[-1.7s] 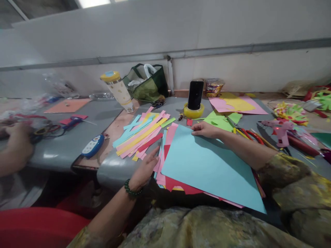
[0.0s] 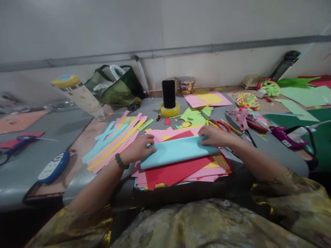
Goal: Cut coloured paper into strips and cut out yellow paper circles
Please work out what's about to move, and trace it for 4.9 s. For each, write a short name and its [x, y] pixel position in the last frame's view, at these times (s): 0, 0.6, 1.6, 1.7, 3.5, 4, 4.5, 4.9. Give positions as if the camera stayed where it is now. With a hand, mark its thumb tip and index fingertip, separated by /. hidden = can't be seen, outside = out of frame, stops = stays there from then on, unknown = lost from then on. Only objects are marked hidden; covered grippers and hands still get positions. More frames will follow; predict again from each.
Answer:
light blue paper sheet: [178, 151] [179, 150] [195, 90] [198, 91] [168, 145] [179, 151] [180, 132] [180, 131]
left hand: [156, 149]/[151, 151] [152, 151]/[151, 144] [177, 183]/[173, 156] [175, 179]/[171, 154] [147, 132]/[149, 131] [179, 153]/[175, 144] [154, 129]/[148, 129] [152, 124]/[148, 129]

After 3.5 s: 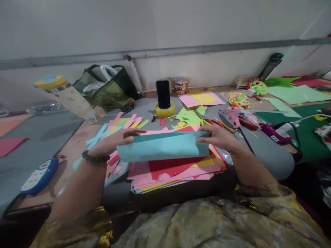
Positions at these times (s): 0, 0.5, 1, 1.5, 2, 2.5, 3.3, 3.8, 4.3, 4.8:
light blue paper sheet: [164, 146] [176, 152] [177, 133] [179, 131] [173, 132] [176, 131] [177, 133] [175, 149] [177, 149] [179, 149]
left hand: [142, 133]/[144, 133] [175, 153]/[171, 144] [149, 130]/[144, 130] [147, 124]/[143, 130] unknown
right hand: [195, 141]/[198, 138] [190, 146]/[192, 144] [199, 124]/[204, 123] [199, 123]/[202, 123] [201, 120]/[203, 122] [202, 118]/[204, 121] [200, 121]/[204, 124] [197, 136]/[196, 127] stops

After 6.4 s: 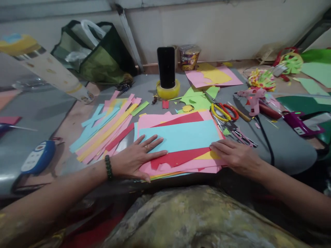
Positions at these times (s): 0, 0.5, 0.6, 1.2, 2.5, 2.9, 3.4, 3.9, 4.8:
light blue paper sheet: [179, 137] [179, 137] [180, 138] [179, 139] [179, 139] [181, 135] [181, 135] [189, 143] [185, 141]
black and silver utility knife: [223, 130] [223, 130] [223, 130] [223, 130] [223, 130] [223, 130] [244, 135] [265, 147] [265, 156]
pink craft cutter: [245, 138] [245, 138] [245, 138] [245, 138] [241, 136] [268, 129] [265, 134] stops
left hand: [152, 183]/[167, 152] [139, 193]/[149, 154] [140, 193]/[149, 155] [120, 177]/[134, 153] [153, 170]/[158, 145] [180, 151]/[178, 134] [183, 147]/[181, 123] [190, 128]/[186, 131] [188, 131]/[182, 134]
right hand: [219, 152]/[206, 150] [228, 151]/[211, 148] [227, 152]/[210, 148] [230, 150]/[213, 148] [230, 137]/[226, 131] [256, 131]/[253, 127] [246, 138]/[246, 142] [264, 150]/[256, 149] [254, 155]/[249, 156]

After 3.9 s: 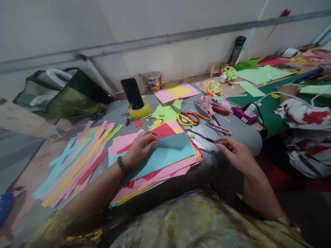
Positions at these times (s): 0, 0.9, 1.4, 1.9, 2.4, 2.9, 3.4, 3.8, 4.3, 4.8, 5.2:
black and silver utility knife: [209, 140] [212, 147] [213, 141] [209, 149] [207, 151] [204, 154] [199, 156] [195, 156] [197, 153] [187, 157] [174, 163]
left hand: [156, 140]/[156, 143] [157, 142]/[154, 147] [154, 142]/[161, 136] [164, 152]/[168, 137] [172, 163]/[178, 149] [173, 163]/[177, 149] [173, 163]/[177, 149] [174, 161]/[178, 147] [164, 160]/[169, 147] stops
right hand: [217, 143]/[215, 143] [213, 149]/[213, 150] [214, 143]/[214, 144] [209, 150]/[207, 151] [209, 152]/[209, 154] [206, 153]/[205, 155] [200, 156]/[199, 157] [198, 157]/[197, 157] [199, 153]/[197, 154] [190, 157]/[189, 158] [178, 163]/[177, 163]

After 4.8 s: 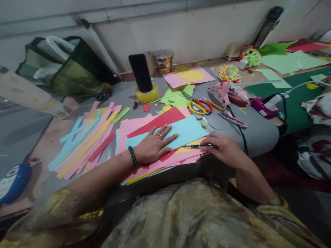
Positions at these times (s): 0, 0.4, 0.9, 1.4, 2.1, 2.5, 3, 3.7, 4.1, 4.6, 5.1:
light blue paper sheet: [170, 137] [170, 137] [170, 137] [170, 137] [170, 136] [169, 138] [167, 137] [165, 136] [162, 139] stops
black and silver utility knife: [199, 146] [183, 151] [178, 154] [160, 161] [142, 167] [162, 169] [223, 125] [208, 119] stops
left hand: [172, 148]/[177, 135] [173, 148]/[178, 135] [159, 145]/[166, 133] [159, 145]/[166, 133] [159, 145]/[166, 133] [159, 147]/[166, 133] [156, 154]/[158, 148] [153, 153]/[158, 153] [141, 145]/[142, 151] [141, 142]/[141, 144] [150, 141]/[146, 134]
right hand: [201, 146]/[199, 147] [187, 151]/[185, 151] [187, 152]/[185, 153] [173, 159]/[172, 159] [158, 162]/[159, 162] [180, 156]/[178, 157] [224, 128]/[223, 128] [182, 143]/[180, 144] [179, 133]/[182, 137] [178, 130]/[177, 130] [177, 129]/[178, 132]

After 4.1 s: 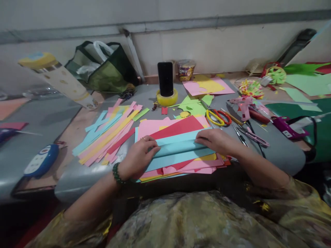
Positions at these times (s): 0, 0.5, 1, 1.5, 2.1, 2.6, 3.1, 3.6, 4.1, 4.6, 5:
light blue paper sheet: [178, 143] [177, 143] [178, 144] [178, 141] [174, 142] [169, 141] [170, 140] stops
left hand: [159, 146]/[158, 152] [158, 143]/[157, 145] [167, 144]/[164, 136] [154, 140]/[151, 142] [147, 138]/[146, 141] [134, 140]/[131, 141] [135, 142]/[131, 142] [143, 141]/[134, 145] [140, 143]/[133, 145] unknown
right hand: [195, 140]/[197, 144] [194, 137]/[193, 137] [194, 136]/[195, 140] [206, 133]/[210, 138] [203, 136]/[207, 139] [206, 138]/[209, 137] [210, 129]/[211, 130] [211, 128]/[214, 122] [212, 130]/[214, 128] [215, 130]/[215, 128] [217, 128]/[217, 130]

